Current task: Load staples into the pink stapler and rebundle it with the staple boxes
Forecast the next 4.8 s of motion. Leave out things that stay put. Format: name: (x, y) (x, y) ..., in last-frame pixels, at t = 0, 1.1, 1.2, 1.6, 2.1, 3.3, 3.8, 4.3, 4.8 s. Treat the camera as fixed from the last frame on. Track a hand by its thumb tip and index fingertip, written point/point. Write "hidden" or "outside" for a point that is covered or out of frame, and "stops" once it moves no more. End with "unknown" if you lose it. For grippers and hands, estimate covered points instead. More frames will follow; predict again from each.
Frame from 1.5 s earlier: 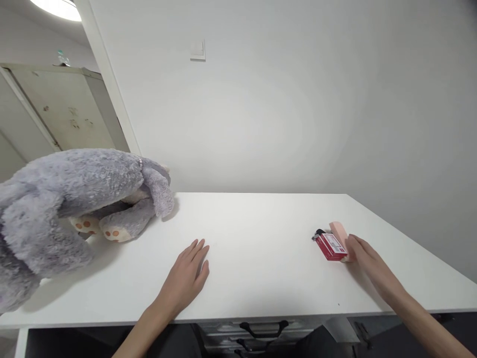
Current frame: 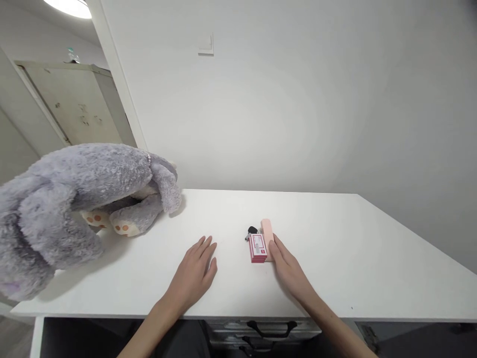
red and white staple box: (258, 246) (258, 244) (258, 244) (259, 242) (254, 242) (191, 239) stops
red and white staple box: (259, 259) (259, 257) (259, 257) (258, 256) (254, 256) (203, 235) stops
red and white staple box: (259, 262) (259, 259) (259, 259) (258, 258) (254, 260) (215, 229) stops
left hand: (215, 260)/(217, 245) (246, 265)/(250, 246) (248, 264)/(252, 244) (253, 257)/(252, 238) (253, 258)/(243, 235) (196, 245)/(180, 232) (207, 254)/(209, 235) (205, 253)/(208, 235) (203, 254)/(205, 234)
right hand: (272, 240)/(266, 231) (272, 223)/(268, 219) (271, 223)/(267, 219) (269, 227)/(264, 219) (270, 223)/(267, 217) (275, 220)/(274, 219) (276, 217)/(273, 219) (275, 219)/(270, 218) (261, 241)/(251, 236)

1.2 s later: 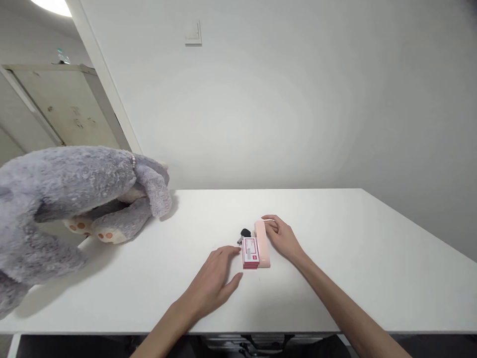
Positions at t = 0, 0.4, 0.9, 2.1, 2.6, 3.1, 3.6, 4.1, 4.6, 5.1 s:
red and white staple box: (250, 251) (251, 249) (246, 248) (180, 246) stops
red and white staple box: (250, 266) (250, 264) (246, 264) (193, 241) stops
red and white staple box: (250, 268) (250, 267) (246, 268) (206, 233) stops
black-headed keys: (244, 234) (244, 234) (244, 234) (244, 234) (244, 234) (244, 234) (245, 239) (231, 243) (207, 257) (208, 255)
left hand: (239, 274)/(243, 252) (244, 266)/(243, 244) (244, 267)/(234, 241) (184, 253)/(168, 239) (196, 262)/(199, 241) (194, 261)/(198, 241) (192, 262)/(195, 240) (189, 264)/(193, 245) (195, 267)/(198, 264) (198, 266)/(201, 264)
right hand: (266, 226)/(262, 221) (263, 230)/(258, 221) (265, 226)/(261, 219) (270, 223)/(269, 221) (270, 220)/(268, 222) (269, 222)/(265, 221) (254, 246)/(244, 241) (238, 250)/(228, 248) (201, 265)/(198, 256) (205, 262)/(205, 248)

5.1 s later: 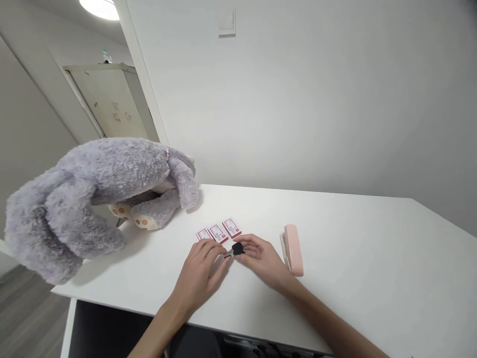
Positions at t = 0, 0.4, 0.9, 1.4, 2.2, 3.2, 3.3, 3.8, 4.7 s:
black-headed keys: (236, 250) (237, 251) (237, 250) (236, 251) (236, 251) (236, 252) (235, 252) (233, 251) (214, 239)
left hand: (228, 259)/(229, 257) (228, 260)/(230, 257) (228, 261)/(229, 258) (228, 262)/(230, 260) (228, 262)/(230, 260) (229, 263)/(231, 261) (229, 263)/(231, 261) (226, 260)/(228, 259) (205, 243)/(208, 245)

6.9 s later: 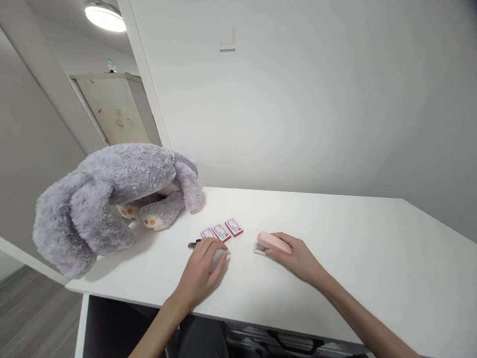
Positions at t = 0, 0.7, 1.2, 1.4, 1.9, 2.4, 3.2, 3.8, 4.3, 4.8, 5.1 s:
pink stapler: (273, 244) (253, 255) (253, 255) (253, 255) (254, 255) (254, 255) (253, 257) (253, 258) (251, 263) (267, 235) (276, 226)
small silver strip of staples: hidden hidden hidden hidden hidden hidden hidden hidden (216, 247) (206, 247) (206, 249)
left hand: (224, 255)/(229, 253) (244, 261)/(241, 264) (246, 266)/(230, 274) (248, 267)/(230, 275) (250, 274)/(246, 268) (243, 270)/(250, 271) (247, 273)/(252, 272) (246, 272)/(253, 272) (218, 243)/(216, 247) (209, 237)/(206, 249) (211, 236)/(207, 249)
right hand: (269, 250)/(265, 241) (247, 267)/(245, 256) (246, 267)/(244, 257) (248, 266)/(244, 257) (253, 263)/(246, 253) (257, 262)/(245, 254) (256, 265)/(242, 255) (256, 268)/(243, 259) (260, 254)/(248, 246) (278, 221)/(272, 215) (288, 215)/(285, 208)

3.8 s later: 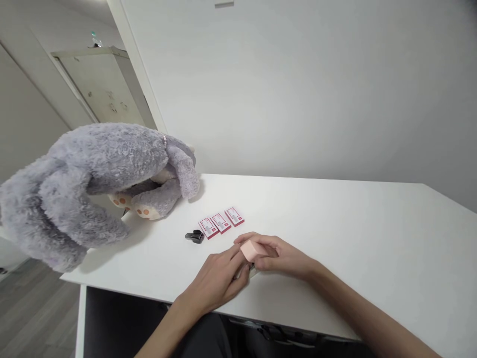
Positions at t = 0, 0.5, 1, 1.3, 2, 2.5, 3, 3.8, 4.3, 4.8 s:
pink stapler: (252, 254) (250, 259) (268, 227) (279, 216) (290, 199) stops
red and white staple box: (208, 228) (208, 228) (208, 228) (208, 228) (208, 228) (208, 228) (208, 228) (210, 227) (226, 233) (247, 251)
small silver strip of staples: hidden (212, 240) (201, 240) (200, 242) (200, 244) (223, 254) (232, 257) (254, 227) (250, 235) (256, 258)
left hand: (245, 266)/(252, 266) (214, 236)/(212, 240) (203, 229)/(200, 242) (205, 228)/(201, 242) (208, 231)/(200, 244) (221, 238)/(227, 242) (225, 233)/(247, 235) (216, 233)/(209, 214) (230, 245)/(220, 219) (244, 257)/(236, 230)
right hand: (255, 266)/(242, 254) (260, 249)/(247, 239) (281, 211)/(275, 204) (293, 204)/(289, 196) (299, 205)/(306, 198) (298, 209)/(303, 198) (243, 265)/(235, 246) (256, 231)/(253, 229) (253, 241)/(249, 237) (258, 265)/(249, 260)

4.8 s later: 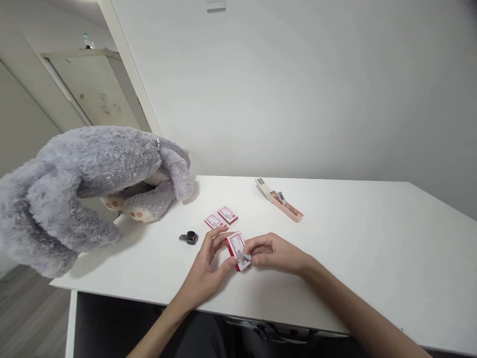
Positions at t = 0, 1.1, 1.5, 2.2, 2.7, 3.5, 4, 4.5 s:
red and white staple box: (238, 251) (229, 243) (226, 241) (230, 245) (230, 247) (234, 250) (234, 247) (235, 244)
small silver strip of staples: (248, 258) (244, 241) (244, 238) hidden hidden hidden hidden hidden
left hand: (236, 257)/(229, 231) (233, 249)/(217, 230) (231, 247)/(219, 228) (234, 251)/(227, 229) (235, 252)/(230, 232) (238, 258)/(235, 237) (236, 255)/(226, 235) (238, 259)/(230, 231)
right hand: (250, 264)/(242, 260) (243, 249)/(241, 241) (244, 245)/(243, 236) (246, 241)/(240, 239) (246, 243)/(239, 240) (244, 251)/(238, 241) (245, 244)/(240, 239) (242, 252)/(248, 256)

